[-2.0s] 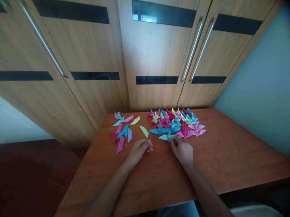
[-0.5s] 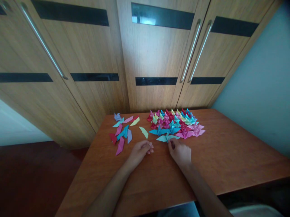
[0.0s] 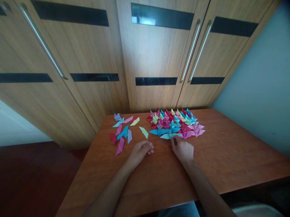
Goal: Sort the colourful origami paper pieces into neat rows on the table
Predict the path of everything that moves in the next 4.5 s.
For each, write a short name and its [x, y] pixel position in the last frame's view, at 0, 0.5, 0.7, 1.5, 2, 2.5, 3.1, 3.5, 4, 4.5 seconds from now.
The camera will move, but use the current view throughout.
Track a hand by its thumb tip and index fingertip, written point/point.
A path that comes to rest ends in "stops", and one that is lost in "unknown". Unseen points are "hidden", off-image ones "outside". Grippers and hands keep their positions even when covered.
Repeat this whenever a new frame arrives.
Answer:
lavender origami crane: [117, 117] [117, 117] [117, 117] [117, 117] [119, 115] [155, 139] [153, 145] [154, 149] [155, 145] [151, 141]
left hand: [153, 144]/[154, 149] [153, 145]/[154, 149] [152, 144]/[154, 149] [115, 120]/[111, 118] [116, 115]/[116, 115] [152, 139]/[154, 139] [149, 144]/[151, 144] [151, 146]/[151, 150] [150, 144]/[149, 148] [148, 141]/[147, 146]
right hand: [174, 139]/[175, 141] [173, 140]/[175, 143] [169, 142]/[170, 145] [161, 148]/[163, 153] [161, 147]/[163, 152] [161, 143]/[158, 145] [158, 144]/[156, 146] [159, 145]/[158, 150] [166, 140]/[166, 147] [166, 142]/[167, 148]

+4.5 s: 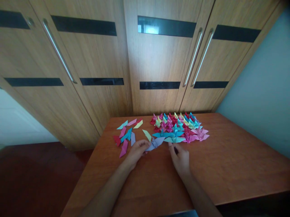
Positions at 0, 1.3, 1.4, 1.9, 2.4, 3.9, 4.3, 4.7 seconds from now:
lavender origami crane: [155, 143] [159, 145] [161, 143] [163, 140] [163, 144] [162, 140] stops
left hand: [152, 144]/[150, 149] [156, 145]/[158, 145] [157, 144]/[159, 143] [160, 139]/[162, 139] [160, 143]/[162, 143] [158, 139]/[159, 138] [124, 140]/[125, 135] [113, 145]/[119, 136]
right hand: [170, 145]/[170, 152] [172, 153]/[171, 156] stops

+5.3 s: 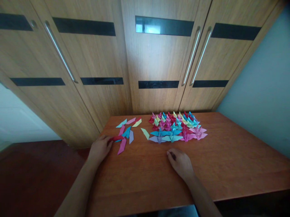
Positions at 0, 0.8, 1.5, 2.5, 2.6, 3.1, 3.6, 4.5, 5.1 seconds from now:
red folded paper piece: [116, 139] [137, 147] [160, 157] [168, 150] [167, 149] [167, 148] stops
pink folded paper piece: [122, 146] [122, 146] [122, 146] [122, 146] [122, 146] [122, 146] [122, 146] [123, 145] [150, 148]
left hand: [113, 141]/[114, 139] [113, 138]/[115, 138] [159, 156]/[161, 159] [174, 172]/[172, 157] [174, 172]/[172, 156] [175, 171]/[172, 156] [175, 172]/[173, 155] [123, 148]/[122, 146] [148, 149]/[148, 148]
right hand: [169, 153]/[168, 155] [170, 153]/[169, 156] [166, 153]/[164, 152] [178, 150]/[175, 148] [178, 150]/[174, 148] [175, 151]/[171, 147] [175, 151]/[171, 144] [179, 161]/[174, 157] [176, 159]/[173, 156]

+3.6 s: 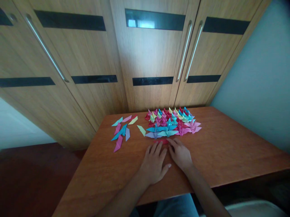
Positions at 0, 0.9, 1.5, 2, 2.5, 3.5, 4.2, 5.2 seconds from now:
pink folded paper piece: [119, 143] [119, 143] [146, 144] [173, 148] [179, 142] [178, 139] stops
blue folded paper piece: [117, 135] [117, 135] [117, 135] [117, 135] [117, 135] [117, 135] [119, 135] [159, 150]
left hand: [171, 165]/[169, 149] [119, 145]/[118, 144] [143, 145]/[144, 144] [167, 149]/[170, 148] [156, 151]/[161, 151] [152, 145]/[156, 145] [120, 136]/[119, 133] [160, 155]/[158, 154]
right hand: [171, 145]/[167, 139] [174, 155]/[170, 151] [172, 153]/[168, 151] [179, 144]/[177, 145] [185, 142]/[185, 138] [171, 147]/[168, 143] [167, 151]/[162, 148] [158, 153]/[158, 155]

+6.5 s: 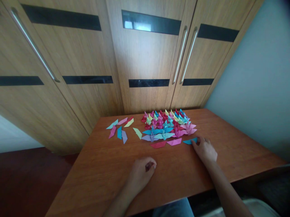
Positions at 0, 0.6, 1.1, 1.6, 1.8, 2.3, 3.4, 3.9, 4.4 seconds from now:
blue folded paper piece: [120, 133] [120, 133] [120, 133] [118, 132] [117, 131] [115, 130] [154, 148] [162, 149] hidden
lavender folded paper piece: [125, 137] [125, 137] [125, 137] [125, 137] [124, 138] [120, 141] [136, 139] stops
left hand: [154, 166]/[157, 169] [154, 166]/[157, 169] [135, 144]/[138, 143] [121, 131]/[122, 126] [120, 132]/[122, 126] [116, 132]/[116, 126] [154, 149]/[152, 147] [156, 151]/[154, 150] [157, 154]/[156, 153]
right hand: [194, 141]/[197, 139] [194, 138]/[197, 138] [164, 153]/[162, 156] [163, 156]/[161, 159] [163, 156]/[161, 159] [163, 156]/[161, 159] [156, 151]/[155, 153] [167, 150]/[166, 151] unknown

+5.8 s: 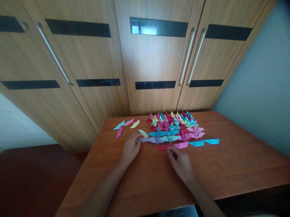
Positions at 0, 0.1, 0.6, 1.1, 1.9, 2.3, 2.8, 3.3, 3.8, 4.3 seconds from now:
lavender folded paper piece: [144, 140] [144, 140] [137, 138] [135, 137] [129, 149] [130, 153] [132, 154] [165, 161] [166, 161] [171, 159]
pale green folded paper piece: [143, 133] [144, 134] [136, 132] [133, 135] [128, 142] stops
yellow folded paper piece: [135, 124] [135, 124] [135, 124] [137, 124] [133, 132] stops
light pink folded paper piece: [129, 122] [129, 122] [129, 122] [131, 121] [126, 130] stops
magenta folded paper piece: [119, 132] [119, 132] [119, 132] [120, 132] [116, 138] stops
left hand: [140, 140]/[145, 136] [139, 138]/[144, 134] [133, 137]/[137, 133] [137, 128]/[138, 123] [128, 152]/[130, 146] [126, 154]/[130, 149] [131, 156]/[132, 149] [164, 162]/[164, 157] [163, 163]/[163, 158] [162, 161]/[166, 159]
right hand: [171, 152]/[167, 150] [167, 155]/[163, 153] [165, 157]/[161, 157] [164, 156]/[161, 158] [165, 157]/[161, 159] [164, 157]/[161, 159] [164, 157]/[161, 159] [169, 160]/[165, 158] [170, 160]/[168, 156] [178, 157]/[179, 150]

